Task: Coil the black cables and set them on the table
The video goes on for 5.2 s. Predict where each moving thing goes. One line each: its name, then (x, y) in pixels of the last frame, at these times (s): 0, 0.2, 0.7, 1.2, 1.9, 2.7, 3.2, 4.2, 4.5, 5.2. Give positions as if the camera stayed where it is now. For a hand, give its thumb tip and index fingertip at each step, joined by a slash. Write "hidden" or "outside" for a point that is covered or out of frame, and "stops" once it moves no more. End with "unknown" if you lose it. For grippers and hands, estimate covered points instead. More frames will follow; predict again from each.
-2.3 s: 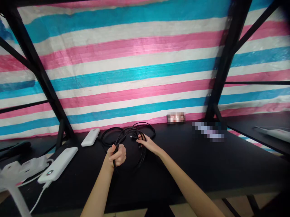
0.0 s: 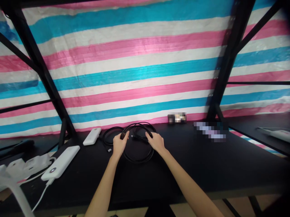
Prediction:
right hand: (146, 133)/(147, 138) (146, 133)/(147, 138) (146, 135)/(148, 140) (146, 134)/(148, 141) (147, 134)/(147, 140) (145, 138)/(146, 142) stops

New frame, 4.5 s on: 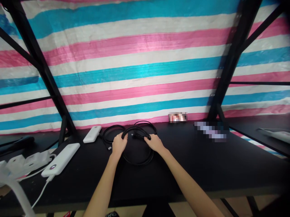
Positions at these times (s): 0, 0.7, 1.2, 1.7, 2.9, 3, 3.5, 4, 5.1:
coiled black cable: (137, 146) (137, 146) (137, 146) (137, 147) (138, 147) (138, 148) (139, 150) (140, 154) (140, 147)
left hand: (127, 134)/(127, 139) (127, 135)/(127, 139) (127, 135)/(127, 139) (127, 137)/(126, 140) (130, 133)/(127, 132) (130, 133)/(128, 134) (131, 134)/(130, 134) (133, 140)/(132, 138) (133, 132)/(132, 136)
right hand: (146, 137)/(147, 141) (145, 138)/(147, 142) (145, 138)/(147, 142) (145, 139)/(147, 143) (145, 135)/(146, 141) (145, 136)/(146, 142) (144, 137)/(144, 136) (143, 138)/(142, 139) (145, 132)/(148, 139)

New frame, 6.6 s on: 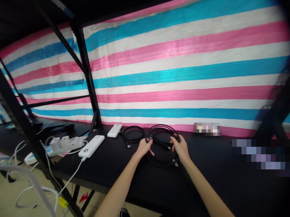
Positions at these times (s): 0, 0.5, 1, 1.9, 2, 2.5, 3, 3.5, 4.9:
coiled black cable: (162, 145) (159, 148) (158, 154) (158, 157) (158, 157) (159, 150) (164, 144) (157, 138) (160, 142)
left hand: (154, 139)/(152, 143) (148, 139)/(146, 136) (150, 141)/(149, 135) (150, 140)/(152, 138) (150, 139)/(151, 138) (152, 137)/(150, 139) (155, 140)/(154, 143) (146, 132)/(147, 136) (149, 135)/(150, 145)
right hand: (171, 136)/(173, 135) (170, 141)/(167, 141) (167, 146)/(164, 146) (163, 144)/(162, 142) (163, 142)/(161, 142) (168, 135)/(165, 136) unknown

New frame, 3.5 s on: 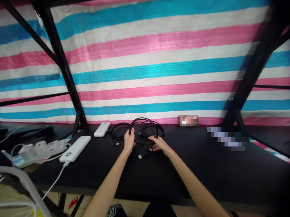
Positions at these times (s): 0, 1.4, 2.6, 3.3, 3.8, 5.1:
coiled black cable: (145, 133) (148, 137) (147, 144) (144, 145) (143, 140) (151, 130)
left hand: (134, 128)/(135, 132) (137, 131)/(138, 140) unknown
right hand: (149, 138)/(148, 139) (157, 132)/(156, 133) (155, 137)/(153, 136) (150, 141)/(147, 140) (152, 138)/(149, 137) (157, 132)/(156, 131)

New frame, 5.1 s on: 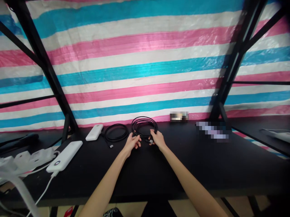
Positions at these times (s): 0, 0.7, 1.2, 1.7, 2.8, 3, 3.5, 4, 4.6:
left hand: (141, 135)/(138, 133) (143, 136)/(142, 134) (126, 136)/(123, 130) (130, 136)/(130, 140) (130, 141)/(127, 141) (132, 138)/(130, 140) (129, 133)/(130, 138) (130, 131)/(131, 134) (134, 135)/(133, 135)
right hand: (151, 131)/(150, 130) (152, 129)/(152, 132) (155, 131)/(156, 131) (156, 131)/(157, 129) (152, 132)/(150, 132) (151, 132)/(149, 133) (147, 137)/(144, 137) stops

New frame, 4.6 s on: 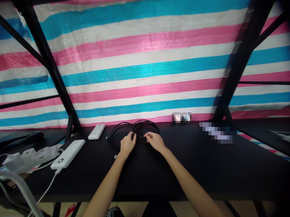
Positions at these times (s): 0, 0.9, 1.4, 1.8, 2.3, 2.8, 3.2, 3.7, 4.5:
left hand: (136, 135)/(135, 135) (131, 131)/(132, 133) (137, 135)/(135, 140) (137, 136)/(136, 141) (138, 137)/(136, 143) (139, 140)/(137, 143) (138, 137)/(136, 141) (139, 138)/(137, 143) (139, 139)/(137, 143)

